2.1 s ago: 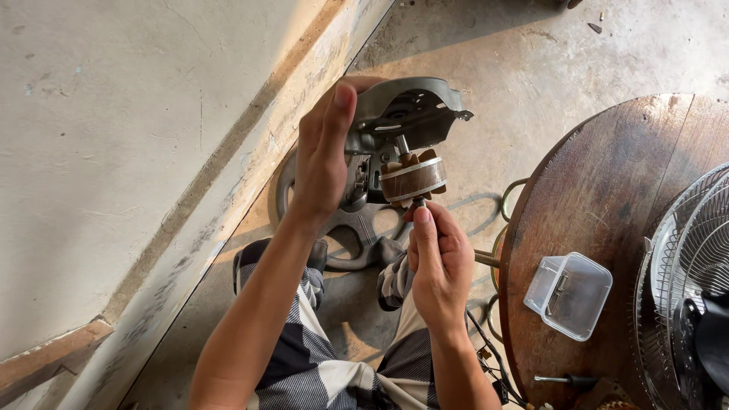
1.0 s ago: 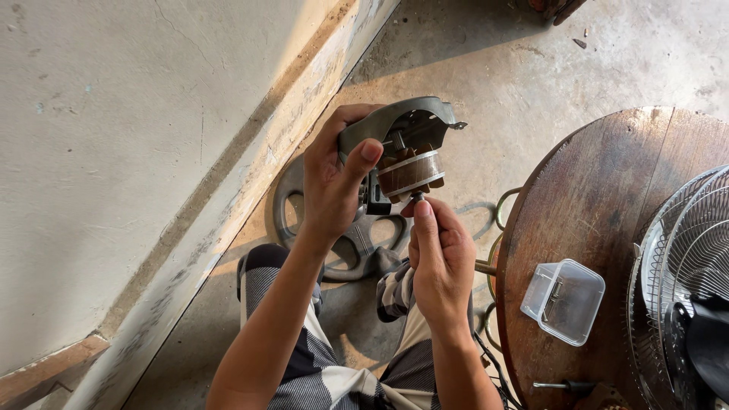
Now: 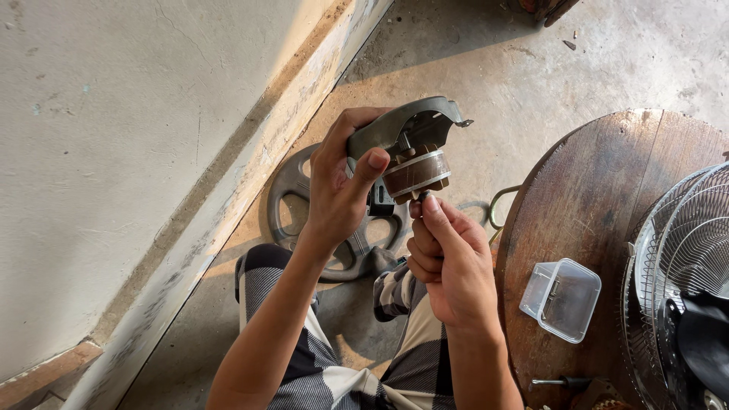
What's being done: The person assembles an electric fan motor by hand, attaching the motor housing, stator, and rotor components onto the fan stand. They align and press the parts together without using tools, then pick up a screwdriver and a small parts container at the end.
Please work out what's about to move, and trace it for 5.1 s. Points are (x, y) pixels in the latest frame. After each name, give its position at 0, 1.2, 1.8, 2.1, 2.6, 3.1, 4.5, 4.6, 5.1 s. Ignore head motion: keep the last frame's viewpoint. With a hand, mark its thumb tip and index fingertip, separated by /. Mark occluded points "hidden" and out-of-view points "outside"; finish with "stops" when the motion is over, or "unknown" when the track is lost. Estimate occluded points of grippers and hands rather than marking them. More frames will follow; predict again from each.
cylindrical motor rotor with steel shaft: (416, 174) (413, 155) (416, 158) (415, 159) (413, 158) (408, 155) (391, 148) stops
fan stand with dark motor housing: (406, 125) (413, 126) (426, 133) (426, 136) (425, 140) (419, 144) (401, 132) stops
left hand: (383, 154)/(389, 120) (375, 159)/(386, 129) (383, 149)/(394, 124) (381, 144)/(397, 123) (379, 141)/(398, 124) (362, 152)/(389, 121) (386, 196)/(374, 177) (383, 197)/(373, 178) (375, 194)/(370, 177)
right hand: (438, 201)/(415, 216) (431, 216)/(429, 214) (418, 225)/(426, 223) (411, 243)/(427, 253) (415, 238)/(416, 250) (421, 238)/(406, 254) (434, 147)/(443, 121) stops

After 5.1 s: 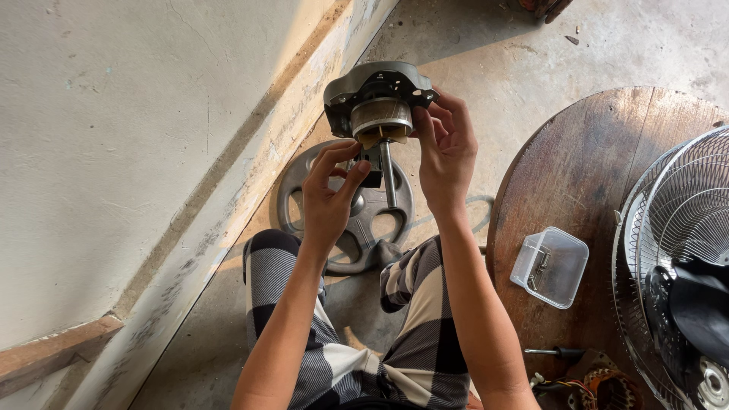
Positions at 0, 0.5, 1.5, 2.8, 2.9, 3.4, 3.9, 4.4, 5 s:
left hand: (367, 166)/(363, 152) (344, 160)/(344, 151) (320, 85)/(332, 56) (334, 75)/(366, 89) (333, 74)/(364, 88) (330, 73)/(361, 87) (331, 72)/(364, 87) (329, 78)/(366, 83) (364, 145)/(323, 92)
right hand: (417, 113)/(424, 91) (426, 168)/(422, 152) (391, 204)/(388, 221) (404, 195)/(385, 225) (405, 196)/(384, 220) (395, 197)/(388, 218) (392, 200)/(399, 212) (398, 196)/(386, 218) (395, 198)/(392, 210)

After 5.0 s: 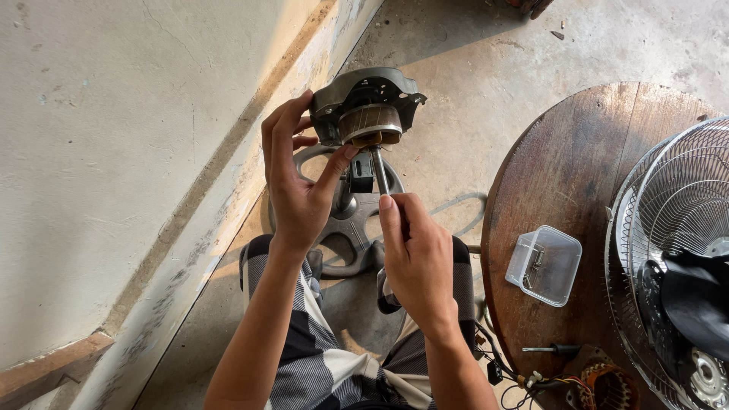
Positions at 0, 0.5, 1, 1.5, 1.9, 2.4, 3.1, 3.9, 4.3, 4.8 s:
left hand: (352, 151)/(309, 100) (350, 149)/(310, 103) (349, 149)/(308, 99) (348, 148)/(314, 99) (352, 146)/(318, 97) (355, 150)/(318, 98) (343, 143)/(314, 96) (357, 147)/(329, 83) (356, 143)/(327, 93) (352, 142)/(326, 87)
right hand: (385, 203)/(383, 214) (392, 200)/(378, 222) (394, 199)/(375, 220) (384, 208)/(392, 215) (394, 201)/(387, 227) (382, 203)/(392, 213) (386, 202)/(383, 224) (406, 139)/(434, 83) (401, 140)/(429, 87) (397, 143)/(431, 89)

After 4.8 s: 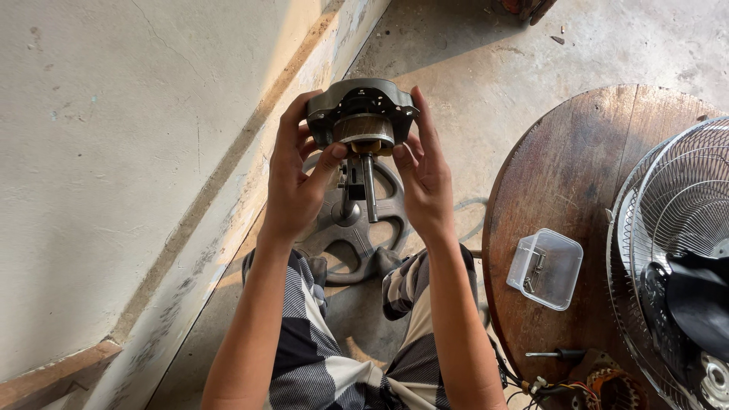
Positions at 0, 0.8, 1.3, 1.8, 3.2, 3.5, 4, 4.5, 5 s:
fan stand with dark motor housing: (361, 107) (347, 102) stops
square stator with copper windings: (609, 389) (609, 389) (609, 389) (609, 389) (587, 384) (587, 382) (569, 374) (599, 383) (613, 398)
left hand: (345, 148)/(319, 97) (334, 175)/(293, 115) (397, 277)/(382, 219) (525, 364)/(512, 300) (599, 386)/(585, 352) (599, 381)/(592, 358) (564, 360)/(569, 343) (555, 348)/(553, 329) (564, 334)/(566, 313)
right hand: (392, 149)/(422, 95) (401, 162)/(420, 114) (430, 250)/(437, 204) (556, 356)/(565, 309) (617, 405)/(624, 396) (609, 399)/(610, 390) (598, 400)/(605, 389) (580, 384)/(589, 371) (576, 373)/(579, 359)

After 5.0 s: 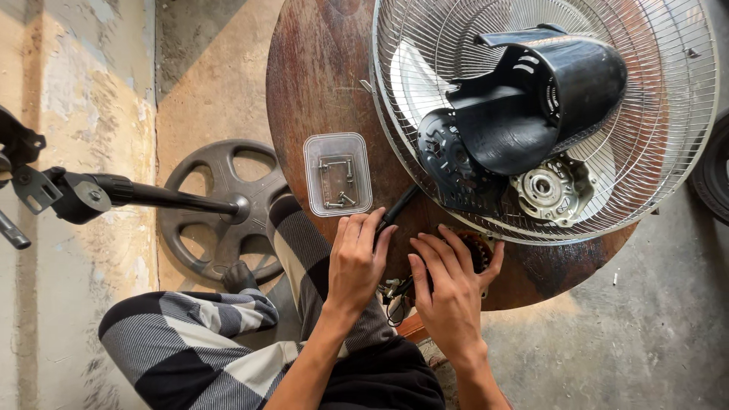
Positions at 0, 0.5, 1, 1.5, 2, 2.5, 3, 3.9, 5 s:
square stator with copper windings: (465, 261) (471, 261) (470, 262) (460, 260) (457, 265) (445, 262) (427, 270) (272, 309) outside
left hand: (391, 229)/(379, 208) (384, 243)/(375, 230) (375, 250)/(369, 240) (370, 260)/(359, 241) (432, 284)/(418, 260) (441, 276)/(411, 243) (417, 295)/(396, 254) (236, 361)/(193, 312) outside
right hand: (414, 260)/(415, 244) (406, 260)/(407, 237) (404, 251)/(404, 227) (420, 280)/(425, 255) (477, 296)/(490, 271) (468, 283)/(473, 265) (437, 294)/(449, 264) (293, 345)/(307, 287) outside

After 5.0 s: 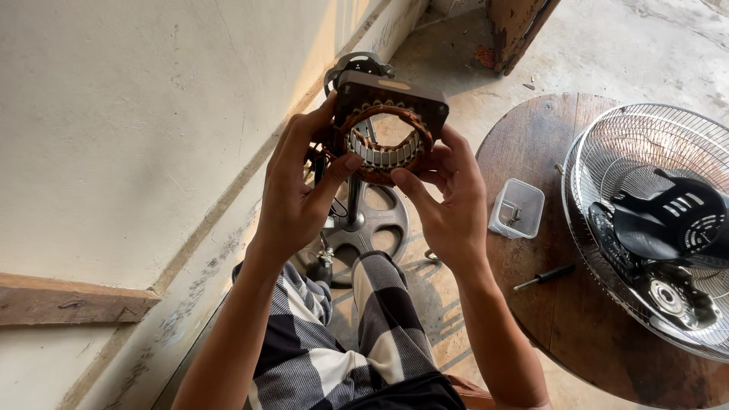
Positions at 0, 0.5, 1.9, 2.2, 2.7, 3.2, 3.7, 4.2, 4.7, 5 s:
square stator with copper windings: (387, 130) (420, 208) (505, 263) (501, 255) (502, 255) (503, 256) (504, 255) (505, 255) stops
black-handled screwdriver: (542, 278) (542, 278) (549, 249) (544, 234) (546, 231) (551, 233) (548, 233) (553, 231) stops
left hand: (356, 158)/(334, 99) (410, 199)/(402, 181) (497, 253)/(494, 234) (494, 244)/(491, 228) (494, 243)/(491, 227) (496, 244)/(493, 227) (497, 244)/(494, 226) (498, 244)/(496, 227) stops
right hand: (395, 176)/(425, 123) (433, 237)/(457, 205) (541, 266)/(554, 252) (537, 250)/(550, 235) (547, 250)/(556, 235) (551, 255)/(555, 241) (548, 255)/(556, 242) (550, 256)/(556, 242) (553, 260)/(557, 246) (553, 262)/(559, 249)

